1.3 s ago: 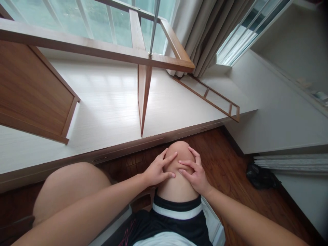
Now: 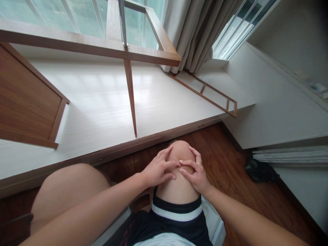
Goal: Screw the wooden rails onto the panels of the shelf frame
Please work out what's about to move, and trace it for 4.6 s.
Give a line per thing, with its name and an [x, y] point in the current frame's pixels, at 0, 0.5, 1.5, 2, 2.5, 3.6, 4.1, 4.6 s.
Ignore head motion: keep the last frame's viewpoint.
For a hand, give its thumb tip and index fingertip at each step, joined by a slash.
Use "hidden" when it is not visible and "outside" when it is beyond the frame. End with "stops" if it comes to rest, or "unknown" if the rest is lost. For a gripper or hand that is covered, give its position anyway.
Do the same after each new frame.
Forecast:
metal hex key: [123, 20] [123, 20] [123, 20] [123, 20] [123, 20] [123, 20] [123, 20] [139, 10]
left hand: [176, 179]/[181, 165] [175, 183]/[181, 167] [172, 182]/[171, 157] [172, 179]/[169, 162] [167, 181]/[175, 168] [169, 178]/[165, 143] [171, 172]/[163, 167] [167, 172]/[159, 168]
right hand: [182, 170]/[181, 164] [182, 172]/[181, 168] [175, 170]/[180, 151] [175, 170]/[174, 164] [174, 171]/[173, 167] [179, 165]/[178, 154] unknown

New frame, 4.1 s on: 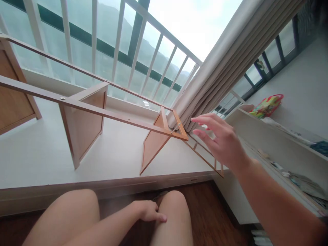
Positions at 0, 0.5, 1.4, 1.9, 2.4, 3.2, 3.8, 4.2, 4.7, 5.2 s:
right hand: [197, 132]/[192, 122] [180, 125]/[180, 127] [179, 121]/[181, 124] [182, 122]/[178, 124] [181, 123]/[177, 125] [179, 125]/[177, 128] [176, 121]/[187, 130] [182, 123]/[179, 126] [183, 122]/[177, 125] [181, 125]/[176, 127]

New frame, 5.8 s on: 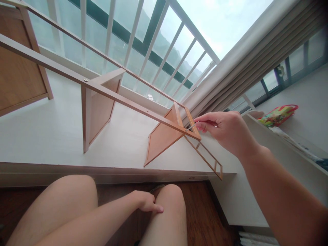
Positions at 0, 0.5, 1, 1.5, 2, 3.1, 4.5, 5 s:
right hand: [200, 124]/[195, 125] [197, 124]/[194, 126] [197, 122]/[197, 130] [194, 121]/[199, 130] [195, 119]/[204, 129] [194, 123]/[193, 128] [196, 123]/[199, 129] [194, 123]/[194, 129]

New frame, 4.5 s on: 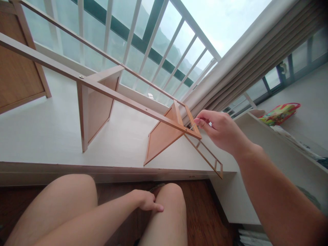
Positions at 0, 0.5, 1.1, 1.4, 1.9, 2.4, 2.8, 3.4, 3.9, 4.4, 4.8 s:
right hand: [197, 121]/[200, 128] [195, 121]/[195, 127] [195, 121]/[194, 127] [195, 122]/[196, 127] [197, 123]/[213, 133] [196, 122]/[200, 129] [196, 122]/[197, 128] [195, 122]/[194, 128] [194, 122]/[195, 128] [197, 121]/[206, 129] [196, 124]/[196, 127]

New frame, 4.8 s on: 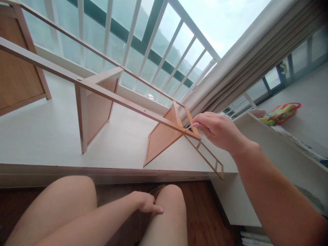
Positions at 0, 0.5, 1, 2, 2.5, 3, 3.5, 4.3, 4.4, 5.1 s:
right hand: [195, 125]/[195, 128] [194, 125]/[194, 128] [198, 126]/[189, 123] [193, 122]/[200, 130] [193, 122]/[197, 129] [194, 122]/[197, 128] [191, 118]/[204, 131] [195, 124]/[195, 128] [196, 124]/[194, 128] [192, 124]/[193, 129]

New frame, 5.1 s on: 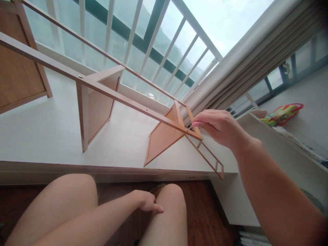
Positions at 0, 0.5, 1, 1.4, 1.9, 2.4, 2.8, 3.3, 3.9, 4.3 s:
metal hex key: [194, 126] [196, 124] [194, 126] [194, 125] [195, 126] [194, 125] [193, 126] [194, 122] [200, 176] [165, 186]
left hand: [166, 211]/[154, 207] [166, 211]/[154, 207] [166, 211]/[154, 207] [166, 211]/[154, 208] [166, 211]/[154, 208] [166, 211]/[154, 207] [166, 210]/[154, 208] [166, 211]/[154, 208] [164, 212]/[152, 209] [151, 199]/[147, 196]
right hand: [195, 124]/[196, 128] [196, 118]/[205, 128] [193, 120]/[205, 132] [193, 116]/[207, 134] [193, 121]/[207, 131] [194, 119]/[207, 132] [194, 118]/[202, 130] [196, 114]/[203, 126] [207, 166]/[200, 161] [170, 181]/[167, 177]

